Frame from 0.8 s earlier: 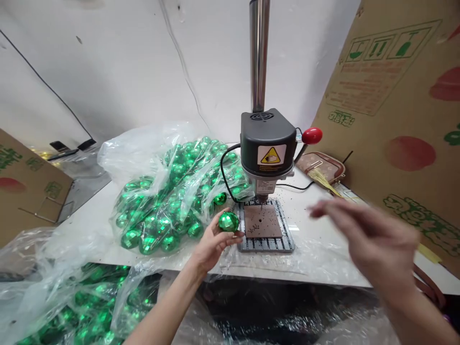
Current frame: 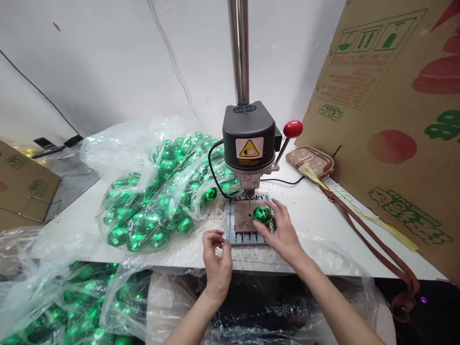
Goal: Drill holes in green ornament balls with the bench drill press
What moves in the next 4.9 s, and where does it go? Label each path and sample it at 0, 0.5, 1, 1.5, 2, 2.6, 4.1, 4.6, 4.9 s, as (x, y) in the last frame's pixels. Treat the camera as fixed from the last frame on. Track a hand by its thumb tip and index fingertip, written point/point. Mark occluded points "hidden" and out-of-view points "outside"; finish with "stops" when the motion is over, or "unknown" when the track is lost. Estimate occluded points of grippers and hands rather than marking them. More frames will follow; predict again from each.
drill press lever with red knob: (293, 128) (293, 128) (291, 128) (292, 123) (296, 141) (300, 164) hidden (296, 158) (296, 159)
green ornament ball: (263, 216) (234, 226) (240, 209) (248, 206) (251, 210) (250, 209) (249, 208) (250, 285) hidden
left hand: (224, 238)/(220, 238) (237, 221)/(232, 213) (242, 210)/(237, 201) (249, 213)/(244, 198) (256, 217)/(249, 201) (256, 216)/(250, 201) (255, 216)/(248, 202) (254, 296)/(255, 273) (212, 202)/(218, 191)
right hand: (260, 216)/(265, 201) (253, 244)/(255, 213) (296, 122)/(297, 116) (278, 112)/(278, 114) unknown

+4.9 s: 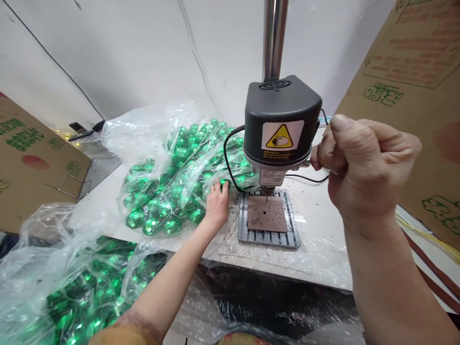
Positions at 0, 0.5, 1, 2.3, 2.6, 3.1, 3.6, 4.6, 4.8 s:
drill press lever with red knob: (349, 153) (352, 152) (356, 151) (352, 182) (347, 192) (341, 200) (355, 174) (350, 150) (348, 149)
green ornament ball: (223, 185) (235, 203) (257, 204) (267, 208) (268, 207) (268, 206) (267, 207) (254, 289) hidden
left hand: (225, 194)/(232, 183) (240, 207)/(233, 191) (260, 208)/(252, 193) (272, 213)/(264, 198) (272, 213)/(264, 199) (272, 214)/(264, 199) (273, 213)/(264, 198) (260, 295)/(269, 283) (227, 213)/(235, 205)
right hand: (335, 121)/(337, 165) (334, 118)/(339, 164) (339, 116)/(341, 164) (332, 154)/(339, 197) (325, 172)/(345, 204) (312, 190)/(340, 215) (331, 137)/(338, 179) (339, 112)/(343, 158) (340, 112)/(342, 158)

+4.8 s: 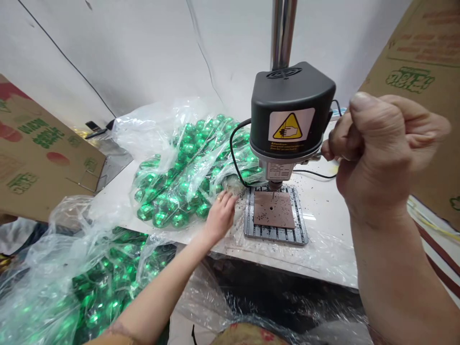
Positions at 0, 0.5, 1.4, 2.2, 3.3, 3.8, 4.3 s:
drill press lever with red knob: (363, 139) (366, 139) (371, 136) (377, 133) (361, 184) (354, 197) (367, 169)
green ornament ball: hidden hidden (247, 197) (269, 204) stops
left hand: (232, 207)/(241, 200) (217, 188)/(221, 186) (248, 196)/(245, 188) (275, 211)/(268, 193) (279, 211)/(272, 193) stops
right hand: (356, 97)/(356, 149) (358, 97)/(356, 148) (357, 94)/(359, 147) (381, 87)/(359, 144) (341, 163)/(357, 198) (325, 179)/(353, 209) (348, 131)/(357, 177)

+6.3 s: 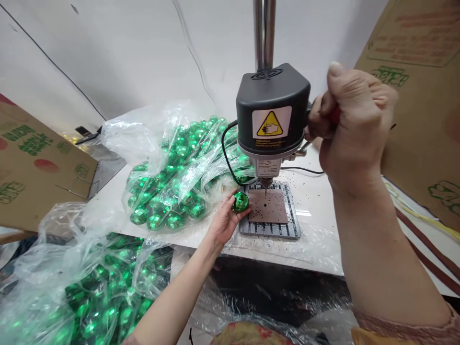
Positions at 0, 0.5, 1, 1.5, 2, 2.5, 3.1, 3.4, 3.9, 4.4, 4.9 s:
drill press lever with red knob: (333, 113) (336, 113) (337, 112) (336, 112) (337, 111) (338, 114) (341, 167) (338, 174) (334, 185) (344, 155) (337, 128)
green ornament ball: (240, 201) (253, 197) (261, 194) (262, 195) (266, 200) (266, 200) (267, 200) (267, 201) (267, 200) (267, 200) (263, 278)
left hand: (233, 193)/(238, 188) (248, 191)/(247, 186) (263, 196)/(256, 185) (266, 198)/(257, 183) (272, 208)/(262, 191) (273, 208)/(264, 192) (274, 209)/(264, 192) (273, 209)/(264, 191) (274, 209)/(264, 192) (274, 207)/(264, 192) (271, 308)/(283, 296)
right hand: (332, 65)/(330, 110) (332, 62)/(329, 110) (333, 53)/(330, 111) (336, 59)/(332, 109) (332, 62)/(332, 109) (329, 64)/(334, 117) (325, 145)/(335, 183) (320, 157)/(334, 188) (307, 176)/(333, 199) (323, 133)/(332, 173) (327, 94)/(337, 139)

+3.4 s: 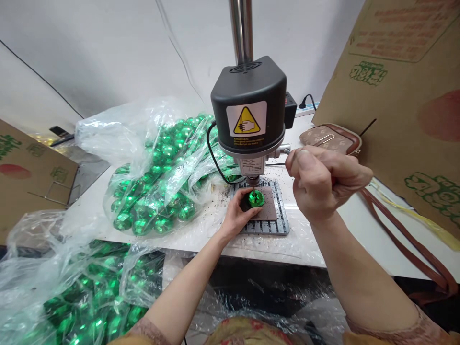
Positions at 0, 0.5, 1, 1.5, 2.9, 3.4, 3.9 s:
drill press lever with red knob: (318, 173) (315, 184) (322, 154) (314, 125) (315, 125) (317, 124) (320, 123)
green ornament ball: (256, 199) (256, 199) (256, 199) (254, 277) hidden hidden hidden
green ornament ball: hidden hidden hidden hidden (221, 197) (233, 201) (245, 195)
left hand: (262, 207)/(253, 190) (262, 208)/(253, 190) (263, 206)/(253, 190) (261, 306)/(273, 294) (219, 193)/(217, 188) (229, 192)/(231, 193) (246, 197)/(235, 191)
right hand: (298, 157)/(315, 187) (288, 176)/(315, 197) (301, 131)/(312, 172) (303, 90)/(315, 137) (308, 86)/(317, 135) (311, 82)/(314, 134) (308, 80)/(317, 134)

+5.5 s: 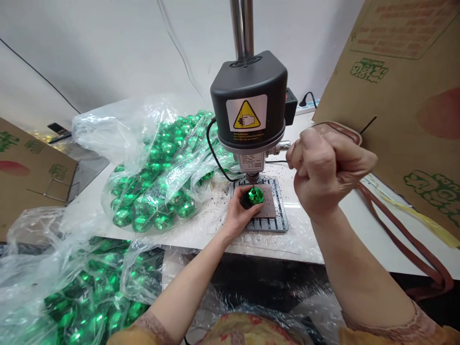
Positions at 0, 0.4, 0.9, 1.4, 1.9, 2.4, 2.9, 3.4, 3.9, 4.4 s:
drill press lever with red knob: hidden (317, 171) (313, 180) (315, 157) (317, 127) (317, 129) (320, 128) (322, 126) (320, 128) (320, 161)
green ornament ball: (255, 196) (256, 197) (255, 196) (255, 196) (259, 276) hidden hidden hidden hidden hidden
green ornament ball: hidden hidden hidden hidden hidden (204, 175) (234, 200) (249, 193) (255, 196) (256, 196)
left hand: (263, 203)/(252, 188) (262, 204)/(252, 188) (262, 204)/(253, 189) (262, 203)/(251, 189) (261, 291)/(270, 281) (211, 177)/(215, 170) (236, 198)/(228, 191) (251, 195)/(240, 189) (261, 204)/(251, 189) (262, 204)/(251, 189)

